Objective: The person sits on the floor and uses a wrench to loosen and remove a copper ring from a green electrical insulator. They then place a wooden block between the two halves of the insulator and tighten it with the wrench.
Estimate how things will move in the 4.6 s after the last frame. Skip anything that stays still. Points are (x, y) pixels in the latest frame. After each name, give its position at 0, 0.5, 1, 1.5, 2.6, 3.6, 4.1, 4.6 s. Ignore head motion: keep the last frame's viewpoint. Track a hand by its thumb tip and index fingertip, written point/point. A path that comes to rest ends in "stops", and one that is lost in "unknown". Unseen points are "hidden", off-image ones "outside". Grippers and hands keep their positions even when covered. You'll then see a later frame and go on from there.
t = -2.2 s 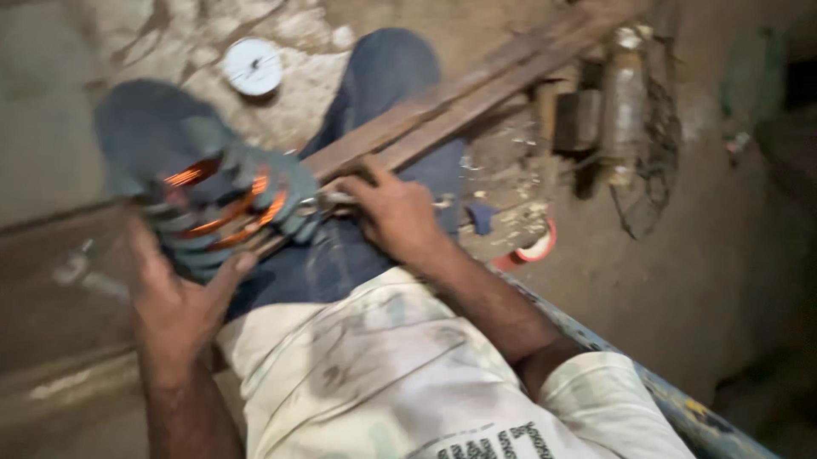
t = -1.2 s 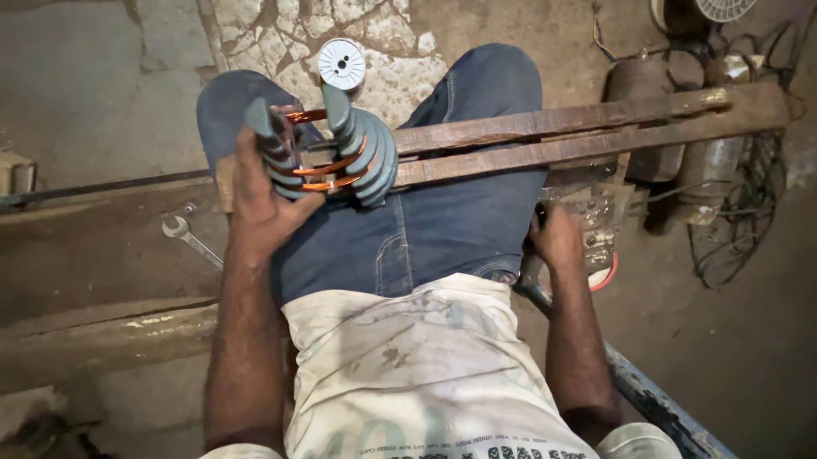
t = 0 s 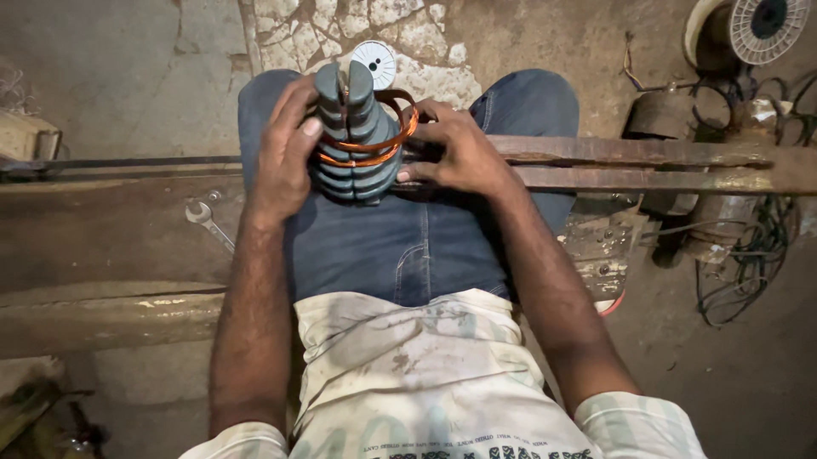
copper wire coil: (368, 130) (359, 119) (363, 118) (357, 112) (381, 60) (417, 45) (193, 142) (97, 183)
left hand: (310, 122)/(321, 89) (294, 109)/(296, 85) (299, 104)/(302, 89) (288, 97)/(291, 79) (336, 32)/outside (371, 19)/(350, 11) unknown
right hand: (401, 182)/(398, 134) (414, 111)/(405, 82) (405, 121)/(398, 73) (394, 125)/(391, 77) (429, 120)/(420, 59) (468, 119)/(448, 55) (439, 84)/(428, 58) (440, 80)/(431, 62)

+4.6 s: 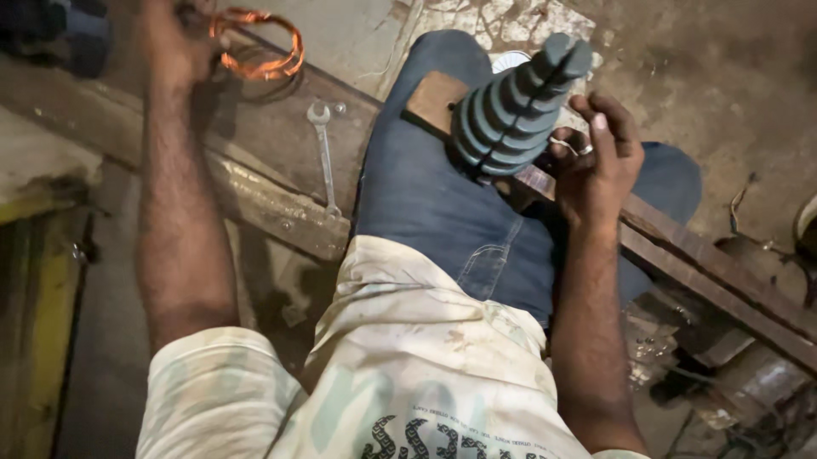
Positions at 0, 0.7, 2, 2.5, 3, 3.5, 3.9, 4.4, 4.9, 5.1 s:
copper wire coil: (258, 45) (234, 106) (258, 110) stops
green stepped half-cone: (508, 102) (507, 102) hidden hidden hidden (531, 156) (559, 159) (575, 159) (551, 140) (546, 133)
green stepped half-cone: (531, 125) (525, 123) hidden hidden hidden (505, 176) (533, 172) (537, 175) (520, 156) (519, 145)
long slotted wooden bar: (645, 236) (664, 244) hidden (712, 91) (534, 64) (408, 241) (434, 245) (434, 248) (427, 242) (423, 239)
left hand: (224, 7)/outside (217, 89)/(191, 70) unknown

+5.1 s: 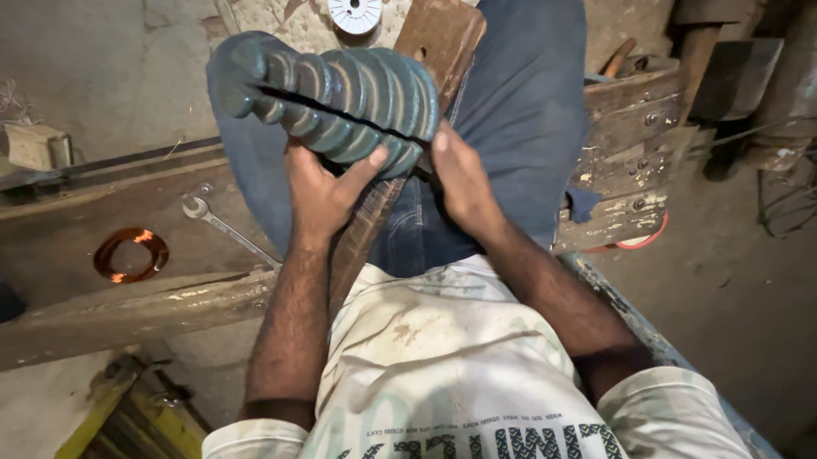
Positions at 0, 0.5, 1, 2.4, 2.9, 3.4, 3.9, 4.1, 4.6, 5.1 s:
green stepped half-cone: (357, 89) (352, 84) (348, 84) (366, 79) (377, 86) (373, 80) (376, 65) (375, 60) (377, 56) (378, 70)
green stepped half-cone: (332, 133) (329, 133) (325, 130) (345, 138) (353, 140) (341, 145) (332, 132) (334, 132) (341, 125) (341, 139)
long slotted wooden bar: (355, 249) (356, 244) (357, 238) (346, 243) (353, 246) (352, 247) (347, 235) (349, 233) stops
left hand: (381, 154)/(350, 110) (375, 154)/(344, 109) (368, 152)/(334, 105) (372, 165)/(328, 101) (346, 145)/(256, 69) (342, 142)/(258, 94) (363, 135)/(290, 81) (362, 132)/(289, 77) (361, 127)/(340, 97) (359, 141)/(342, 128)
right hand: (446, 127)/(410, 108) (411, 139)/(400, 138) (411, 139)/(400, 129) (483, 49)/(434, 28) (444, 125)/(410, 107) (440, 135)/(398, 134) (441, 112)/(398, 123) (415, 127)/(397, 130) (403, 135)/(395, 139) (407, 159)/(394, 135)

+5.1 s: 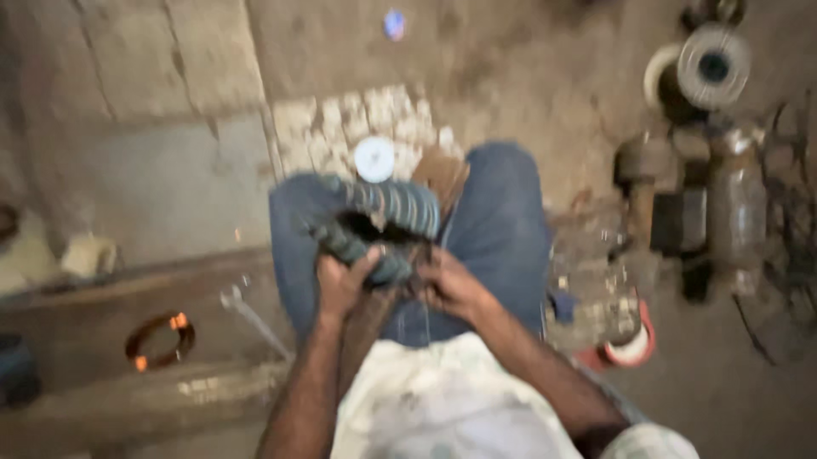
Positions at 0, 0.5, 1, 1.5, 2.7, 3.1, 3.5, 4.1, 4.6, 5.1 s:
green stepped half-cone: (393, 205) (392, 212) (412, 209) (398, 206) (390, 205) (380, 212) (370, 214) (368, 217) (369, 220) (375, 221)
green stepped half-cone: (361, 252) (344, 275) (360, 272) (337, 287) (343, 273) (331, 281) (324, 284) (321, 287) (322, 290) (328, 291)
long slotted wooden bar: (364, 329) (367, 342) (366, 331) (361, 340) (360, 340) (360, 336) (355, 346) (350, 354) stops
left hand: (376, 254)/(363, 245) (377, 288)/(341, 251) (405, 282)/(348, 237) (381, 295)/(337, 249) (393, 300)/(351, 243) (392, 312)/(357, 259) (384, 315)/(355, 276) (382, 322)/(356, 279) (383, 322)/(353, 272) (389, 318)/(361, 271)
right hand: (413, 271)/(403, 253) (464, 211)/(430, 199) (476, 181)/(441, 170) (468, 181)/(443, 168) (463, 180)/(430, 167) (459, 184)/(423, 173) (407, 265)/(395, 260) (395, 274)/(400, 290) (398, 265)/(392, 282) (401, 265)/(393, 278)

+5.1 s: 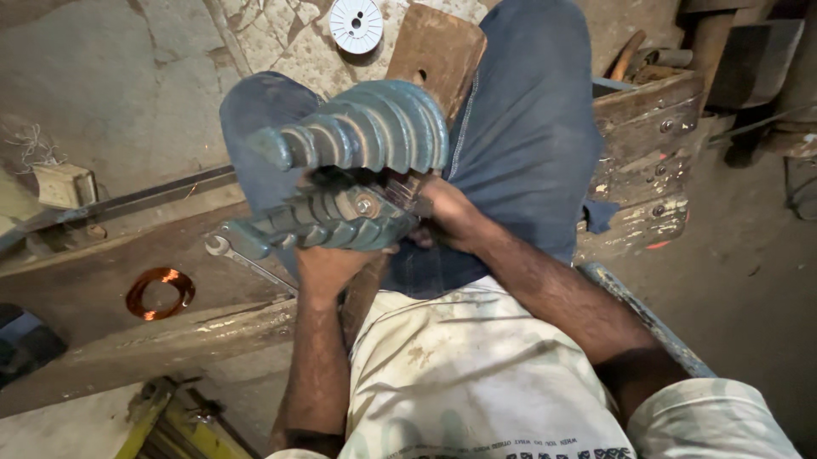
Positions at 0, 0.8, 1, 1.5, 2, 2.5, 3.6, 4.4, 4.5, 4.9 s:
green stepped half-cone: (366, 130) (366, 130) (369, 132) (377, 136) (355, 119) (354, 128) (356, 131) (376, 117) (377, 111) (379, 90)
green stepped half-cone: (323, 226) (323, 225) (325, 227) (337, 232) (308, 208) (309, 214) (313, 218) (340, 201) (345, 195) (347, 183)
long slotted wooden bar: (363, 291) (361, 292) (362, 293) (365, 291) (355, 288) (357, 289) (358, 290) (361, 278) (362, 270) (364, 252)
left hand: (397, 247)/(358, 199) (397, 246)/(354, 200) (395, 246)/(357, 201) (383, 238)/(356, 211) (374, 237)/(348, 206) (379, 247)/(353, 218) (383, 247)/(353, 209) (386, 228)/(353, 194) (389, 222)/(359, 190) (387, 209)/(364, 184)
right hand: (406, 184)/(397, 200) (408, 178)/(394, 193) (405, 180)/(394, 196) (403, 197)/(395, 204) (400, 195)/(398, 211) (395, 197)/(392, 212) (400, 188)/(394, 206) (407, 180)/(394, 194) (400, 176)/(392, 189) (400, 160)/(396, 183)

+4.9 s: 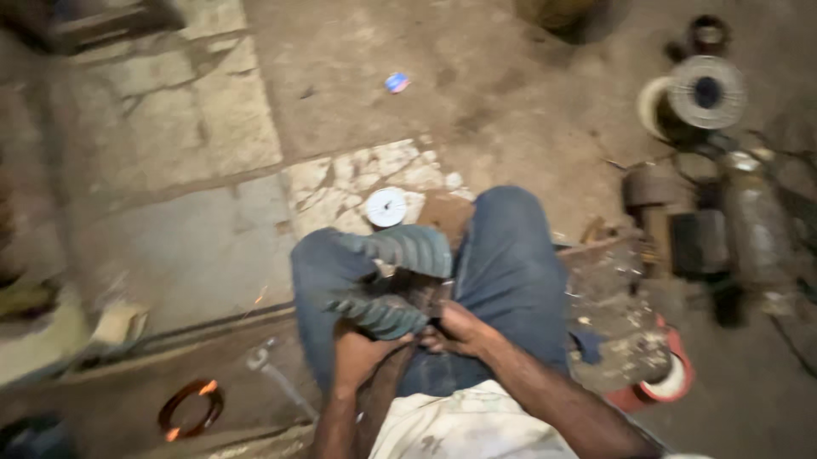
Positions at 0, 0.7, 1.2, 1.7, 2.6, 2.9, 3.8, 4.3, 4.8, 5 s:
green stepped half-cone: (406, 249) (389, 246) (387, 244) (391, 244) (395, 244) stops
green stepped half-cone: (378, 314) (354, 307) (354, 306) (357, 305) (363, 306) stops
right hand: (419, 302)/(416, 321) (411, 300)/(401, 319) (412, 301)/(399, 315) (410, 301)/(399, 315) (406, 299)/(404, 313) (411, 302)/(408, 315) stops

